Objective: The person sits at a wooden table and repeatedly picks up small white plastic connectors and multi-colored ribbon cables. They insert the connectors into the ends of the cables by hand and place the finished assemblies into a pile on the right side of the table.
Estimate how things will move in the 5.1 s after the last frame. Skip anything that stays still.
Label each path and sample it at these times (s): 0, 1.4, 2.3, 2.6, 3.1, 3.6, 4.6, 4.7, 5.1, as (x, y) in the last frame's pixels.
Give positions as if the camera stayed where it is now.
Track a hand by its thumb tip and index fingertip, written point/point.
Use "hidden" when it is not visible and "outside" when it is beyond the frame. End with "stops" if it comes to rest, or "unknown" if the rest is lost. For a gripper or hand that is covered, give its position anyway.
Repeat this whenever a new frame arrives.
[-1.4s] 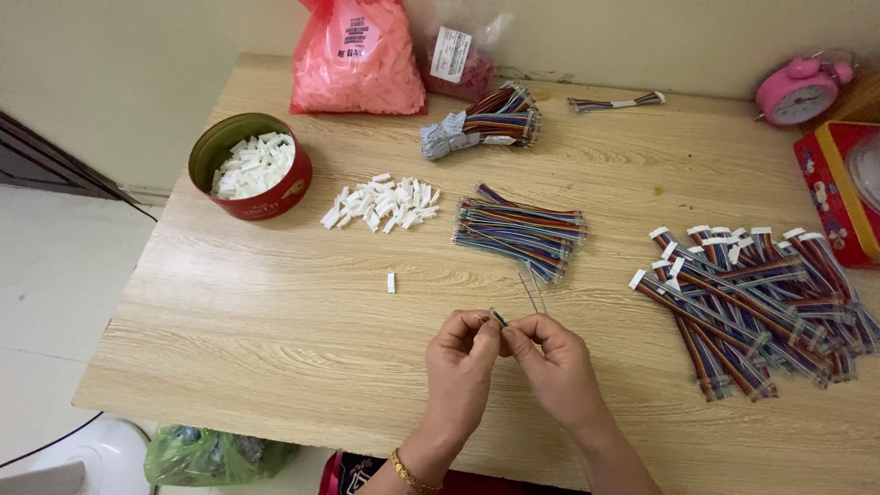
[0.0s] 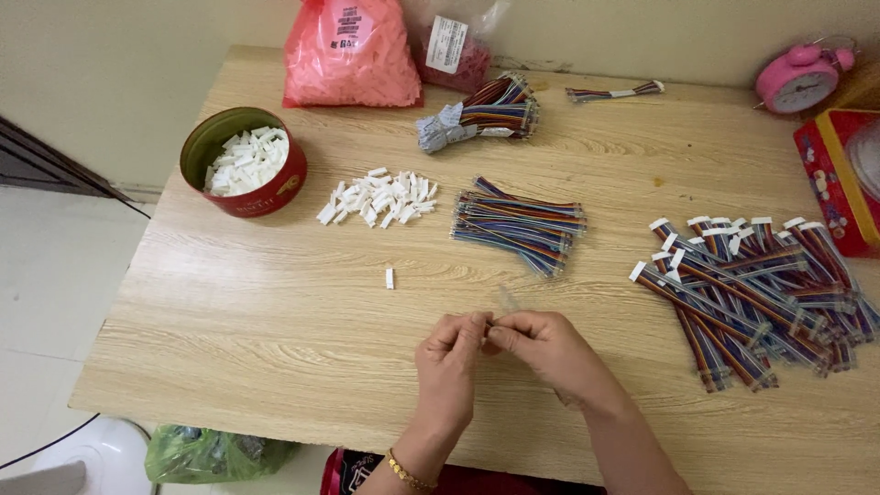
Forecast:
multi-colored ribbon cable: (514, 313) (503, 328) (503, 330) (504, 332) (493, 334) (500, 336) (511, 341) (513, 344) (518, 350)
small white plastic connector: (389, 278) (389, 278) (389, 278) (389, 278) (389, 278) (412, 292) (464, 323) stops
left hand: (475, 317)/(491, 320) (458, 317)/(484, 323) (472, 323)/(484, 326) (471, 324)/(482, 325) (457, 322)/(464, 330) (394, 277)/(387, 278) (455, 328)/(467, 305) stops
right hand: (493, 333)/(484, 335) (498, 329)/(493, 339) (492, 333)/(486, 345) (490, 334)/(486, 345) (479, 338)/(481, 347) (481, 336)/(480, 348) (491, 343)/(488, 353) stops

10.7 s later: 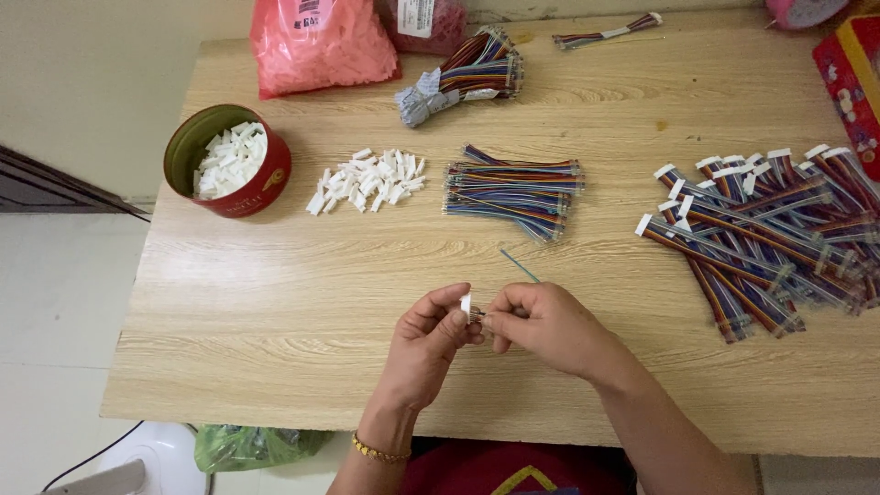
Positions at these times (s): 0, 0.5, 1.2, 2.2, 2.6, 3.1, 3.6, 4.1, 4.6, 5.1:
multi-colored ribbon cable: (520, 315) (516, 317) (515, 324) (515, 312) (523, 304) (525, 302) (520, 307) (519, 308) (519, 304) (539, 287)
right hand: (487, 320)/(490, 330) (485, 320)/(491, 328) (487, 323)/(500, 325) (484, 311)/(487, 322) (490, 307)/(490, 309) (487, 307)/(491, 306) (489, 312)/(497, 312) (487, 314)/(501, 315) (487, 311)/(493, 312) (491, 317)/(498, 321)

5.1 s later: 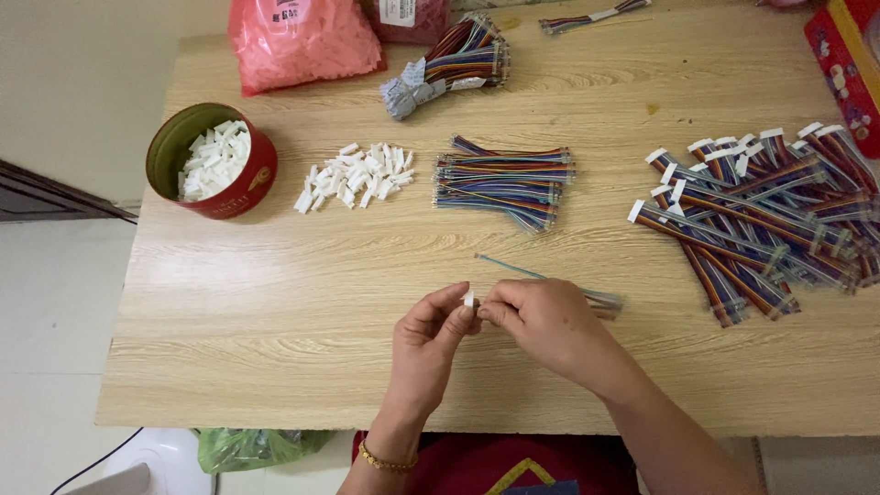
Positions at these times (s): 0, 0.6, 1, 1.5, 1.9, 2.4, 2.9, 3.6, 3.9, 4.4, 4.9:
multi-colored ribbon cable: (529, 281) (509, 309) (503, 308) (494, 314) (486, 306) (487, 297) (479, 289) (472, 293) (454, 281) (462, 267) (461, 281)
small white plastic connector: (469, 298) (464, 299) (465, 298) (455, 301) (451, 294) (444, 294) (446, 285) (440, 282) (399, 273) (378, 271) (386, 279)
left hand: (466, 314)/(467, 289) (459, 309)/(462, 288) (462, 312)/(464, 285) (452, 306)/(461, 291) (451, 303)/(458, 287) (438, 296)/(449, 281) (444, 294)/(451, 281) (436, 287)/(445, 273) (398, 279)/(406, 264) (372, 276)/(379, 258) (378, 275)/(384, 258)
right hand: (482, 313)/(489, 316) (482, 318)/(488, 317) (476, 315)/(488, 322) (466, 320)/(475, 328) (461, 311)/(473, 318) (458, 304)/(469, 314) (455, 295)/(461, 293) (443, 301)/(449, 302) (481, 279)/(469, 259) (524, 267)/(516, 263) (516, 288)/(509, 277)

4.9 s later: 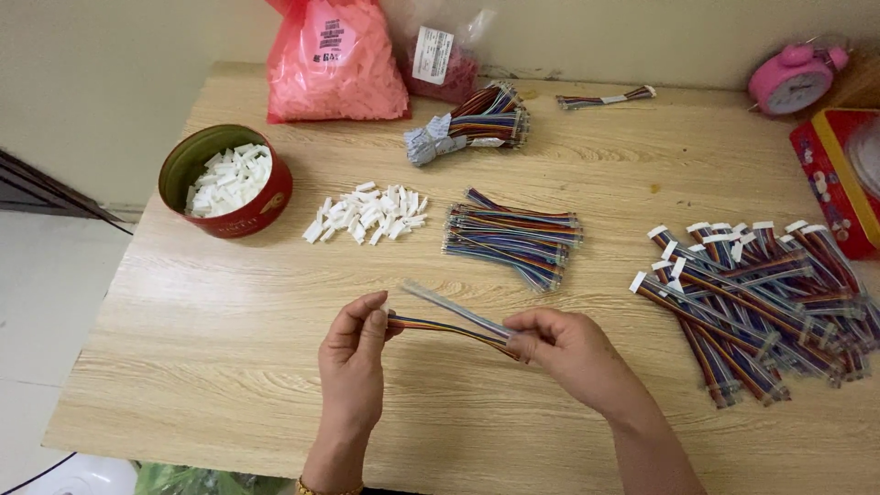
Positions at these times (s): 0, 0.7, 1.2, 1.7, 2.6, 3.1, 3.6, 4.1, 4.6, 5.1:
multi-colored ribbon cable: (461, 329) (467, 309) (460, 310) (487, 321) (494, 326) (486, 319) (500, 334) (502, 335) (500, 336) (512, 361)
small white plastic connector: (386, 316) (387, 330) hidden hidden hidden (432, 331) hidden hidden hidden hidden
left hand: (380, 312)/(387, 296) (491, 338)/(481, 323) (492, 321)/(499, 330) (472, 308)/(482, 306) (456, 301)/(467, 309) (499, 326)/(506, 337) (461, 310)/(469, 316) (460, 312)/(471, 308) (468, 314)/(476, 319) (484, 324)/(494, 319)
right hand: (513, 343)/(507, 331) (507, 324)/(503, 327) (511, 321)/(500, 324) (524, 326)/(515, 326) (513, 337)/(511, 329) (512, 337)/(507, 342) (532, 348)/(531, 360) (527, 347)/(526, 346) (522, 340)/(517, 339) (506, 330)/(502, 336)

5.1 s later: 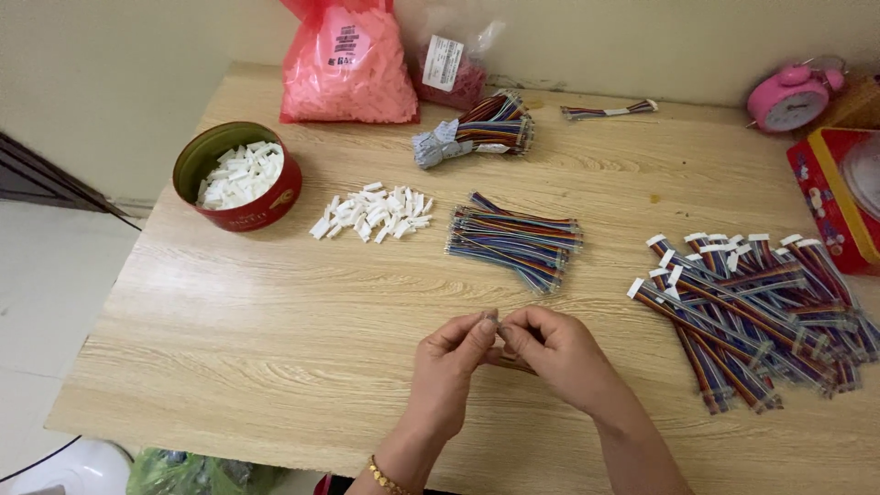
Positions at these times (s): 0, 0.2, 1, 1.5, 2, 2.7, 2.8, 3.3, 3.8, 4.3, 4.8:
multi-colored ribbon cable: (512, 360) (513, 360) (505, 364) (508, 361) (514, 360) (520, 368) (520, 371) (495, 363) stops
left hand: (485, 323)/(495, 319) (468, 312)/(493, 318) (482, 331)/(492, 330) (476, 342)/(495, 319) (465, 328)/(469, 300) (469, 345)/(471, 348) (469, 346)/(477, 347) (456, 342)/(470, 344) stops
right hand: (506, 330)/(502, 336) (509, 334)/(507, 340) (502, 341)/(500, 347) (505, 339)/(502, 346) (508, 337)/(503, 341) (512, 341)/(508, 346) (507, 343)/(506, 346) (493, 353)/(498, 357) (487, 355)/(493, 362) (490, 352)/(497, 360) (493, 351)/(499, 358)

